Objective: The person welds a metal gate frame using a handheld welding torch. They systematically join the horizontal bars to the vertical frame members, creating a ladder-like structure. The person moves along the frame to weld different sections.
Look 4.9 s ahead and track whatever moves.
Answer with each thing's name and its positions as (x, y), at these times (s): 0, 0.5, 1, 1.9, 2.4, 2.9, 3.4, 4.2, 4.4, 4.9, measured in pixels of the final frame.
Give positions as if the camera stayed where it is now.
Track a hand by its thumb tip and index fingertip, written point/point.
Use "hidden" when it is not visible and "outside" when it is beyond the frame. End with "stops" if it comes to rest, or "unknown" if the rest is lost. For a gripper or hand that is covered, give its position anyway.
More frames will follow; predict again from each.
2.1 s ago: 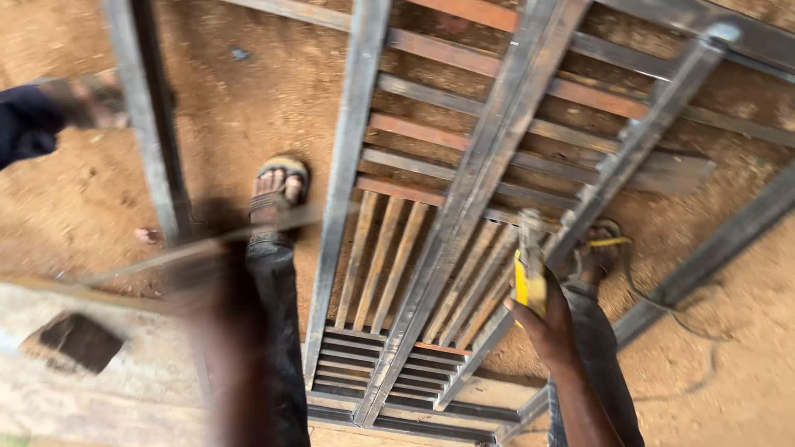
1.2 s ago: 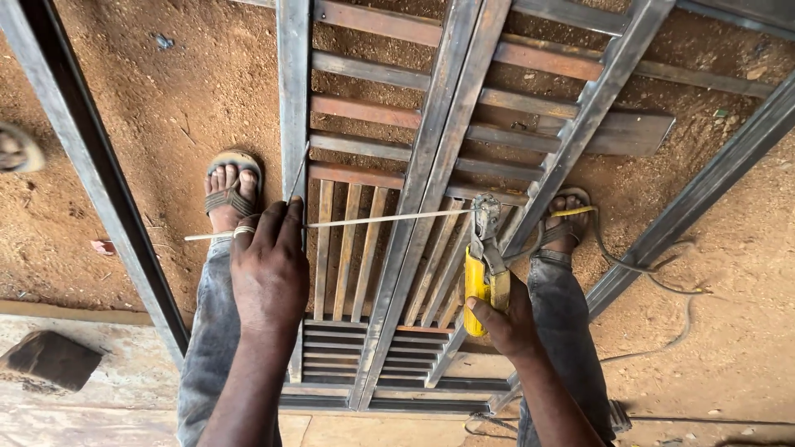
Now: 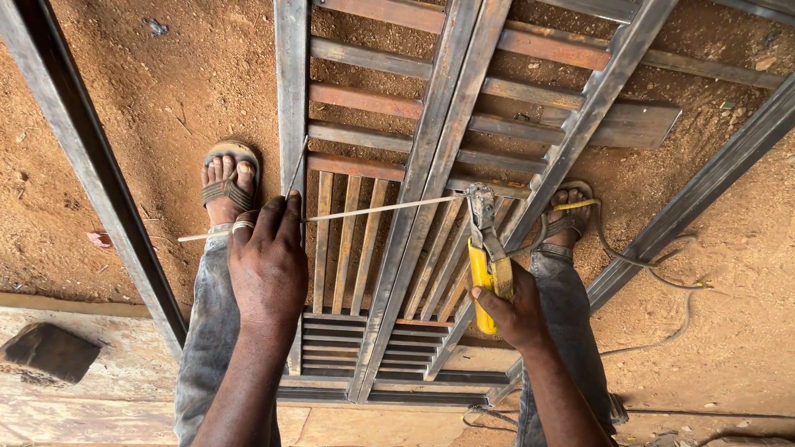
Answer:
yellow electrode holder: (488, 258) (484, 256) (485, 259) (455, 257) (435, 265) (428, 262) (430, 263) (440, 262) (431, 261) (429, 259)
long welding rod: (323, 217) (321, 220) (335, 224) (393, 107) (370, 112) (363, 118) (371, 123) (381, 107) (367, 116) (369, 118)
short welding rod stub: (297, 168) (302, 172) hidden hidden hidden (372, 257) (374, 258) hidden hidden hidden
left hand: (287, 229)/(291, 192) (287, 229)/(294, 195) (303, 226)/(302, 195) (360, 278)/(370, 272) (360, 279)/(371, 269) (364, 279)/(371, 273) stops
right hand: (478, 291)/(476, 278) (477, 288)/(476, 273) (482, 305)/(485, 262) (407, 287)/(437, 261) (393, 289)/(424, 259) (390, 289)/(422, 261) (390, 289)/(424, 262) (396, 286)/(429, 258) (391, 287)/(421, 260) (389, 286)/(420, 259)

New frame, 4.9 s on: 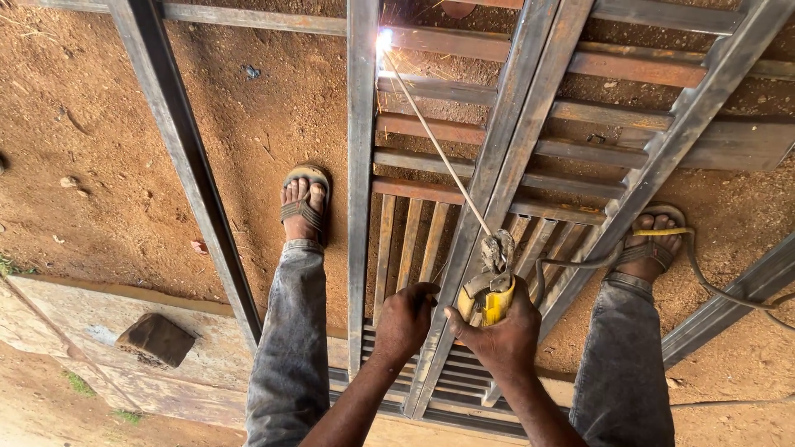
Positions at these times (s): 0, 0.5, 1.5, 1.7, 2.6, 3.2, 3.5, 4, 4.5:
yellow electrode holder: (491, 284) (508, 282) (498, 296) (490, 300) stops
long welding rod: (437, 143) (454, 133) (442, 153) (436, 168) (436, 167) (442, 171) (434, 172) (443, 171) (435, 170)
right hand: (449, 308)/(481, 284) (458, 305)/(490, 283) (457, 320)/(486, 298) (451, 326)/(480, 300) stops

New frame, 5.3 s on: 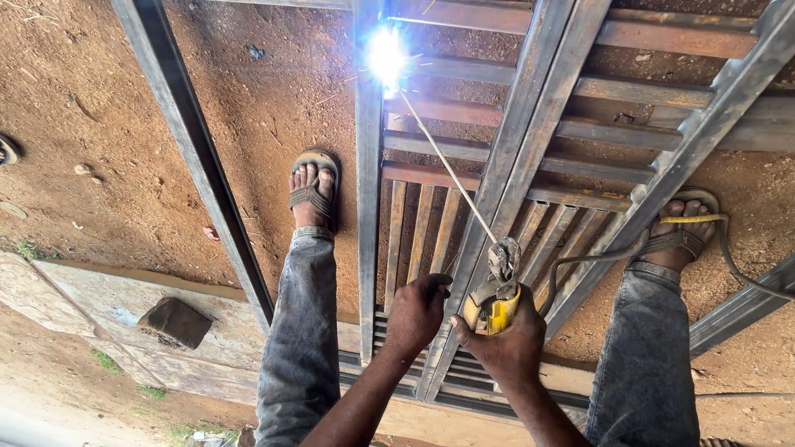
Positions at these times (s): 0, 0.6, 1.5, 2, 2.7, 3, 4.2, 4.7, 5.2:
yellow electrode holder: (496, 291) (498, 290) (495, 286) (510, 284) (497, 281) (502, 284) (494, 284) (495, 282) (498, 278)
long welding rod: (445, 161) (445, 160) (441, 154) (460, 138) (441, 150) (449, 147) (439, 152) (441, 152) (442, 145)

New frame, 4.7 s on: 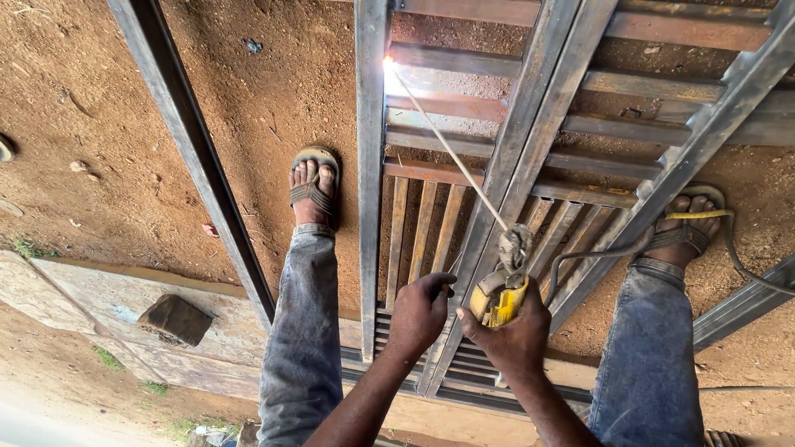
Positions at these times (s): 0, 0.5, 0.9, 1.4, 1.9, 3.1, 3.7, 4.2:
yellow electrode holder: (503, 282) (506, 278) (502, 279) (502, 280) (498, 295) (495, 293) (493, 295) (504, 296)
long welding rod: (450, 148) (451, 141) (453, 146) (451, 148) (445, 165) (444, 171) (444, 173) (456, 160)
right hand: (462, 310)/(494, 285) (461, 305)/(494, 280) (459, 307)/(493, 283) (459, 308)/(491, 281) (457, 321)/(485, 300) (456, 322)/(489, 296) stops

